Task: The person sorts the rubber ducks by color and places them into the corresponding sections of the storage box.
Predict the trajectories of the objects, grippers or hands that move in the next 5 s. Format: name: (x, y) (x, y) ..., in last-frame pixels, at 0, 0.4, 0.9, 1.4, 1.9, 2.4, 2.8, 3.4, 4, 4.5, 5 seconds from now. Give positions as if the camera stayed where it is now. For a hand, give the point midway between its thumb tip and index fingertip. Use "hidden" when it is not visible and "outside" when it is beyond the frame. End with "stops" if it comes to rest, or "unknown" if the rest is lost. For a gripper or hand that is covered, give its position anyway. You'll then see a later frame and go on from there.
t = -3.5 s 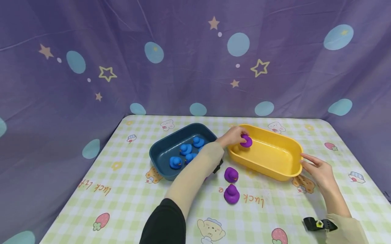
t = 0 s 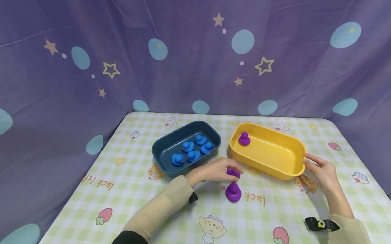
purple rubber duck: (233, 193) (233, 193) (233, 193) (234, 193) (234, 193) (234, 192) (234, 190) (236, 182) (240, 170) (243, 162) (244, 154)
left hand: (236, 176) (234, 182) (233, 186) (233, 189) (232, 190) (232, 190) (232, 187) (234, 178) (237, 167) (240, 159) (241, 151)

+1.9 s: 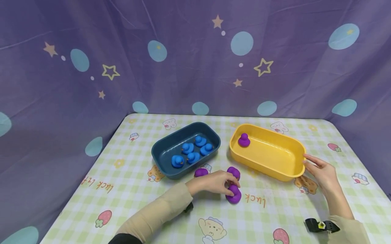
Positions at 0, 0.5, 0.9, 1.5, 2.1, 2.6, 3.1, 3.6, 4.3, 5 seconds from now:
purple rubber duck: (234, 195) (234, 194) (234, 192) (236, 183) (240, 171) (243, 164) (244, 155) (245, 149) (246, 147) (247, 150)
left hand: (232, 192) (232, 191) (232, 188) (234, 180) (237, 169) (239, 160) (241, 152) (242, 146) (244, 144) (243, 149)

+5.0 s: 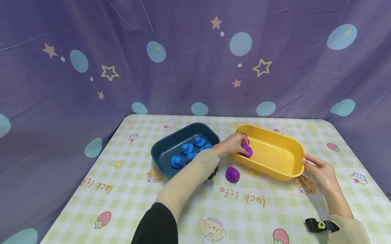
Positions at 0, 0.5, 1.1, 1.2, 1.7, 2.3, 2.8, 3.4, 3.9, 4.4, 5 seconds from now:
left hand: (242, 149) (243, 150) (243, 151) (243, 152) (243, 150) (245, 148) (244, 151) (239, 156) (235, 166) (232, 173) (232, 176)

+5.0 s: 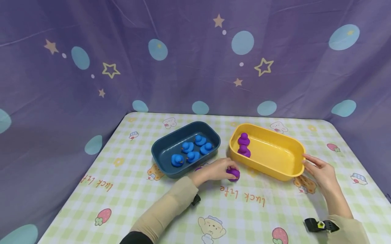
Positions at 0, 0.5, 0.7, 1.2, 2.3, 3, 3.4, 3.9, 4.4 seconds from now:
purple rubber duck: (233, 174) (233, 174) (233, 174) (233, 173) (238, 164) (244, 158) (247, 155) (250, 148) (251, 146)
left hand: (233, 175) (233, 174) (233, 175) (232, 174) (237, 164) (241, 159) (244, 154) (248, 148) (248, 146)

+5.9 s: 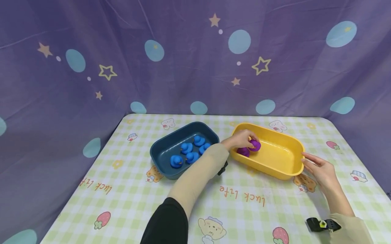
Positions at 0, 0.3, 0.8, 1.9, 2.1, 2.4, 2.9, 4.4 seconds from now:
left hand: (252, 145) (253, 146) (254, 149) (250, 144) (248, 144) (242, 148) (228, 153) (202, 172)

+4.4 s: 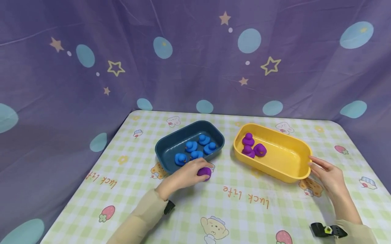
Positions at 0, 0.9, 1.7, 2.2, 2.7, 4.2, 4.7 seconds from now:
purple rubber duck: (205, 174) (205, 174) (206, 177) (210, 177) (215, 175) (253, 156) (262, 155)
left hand: (206, 172) (203, 175) (202, 178) (207, 178) (212, 176) (250, 156) (261, 156)

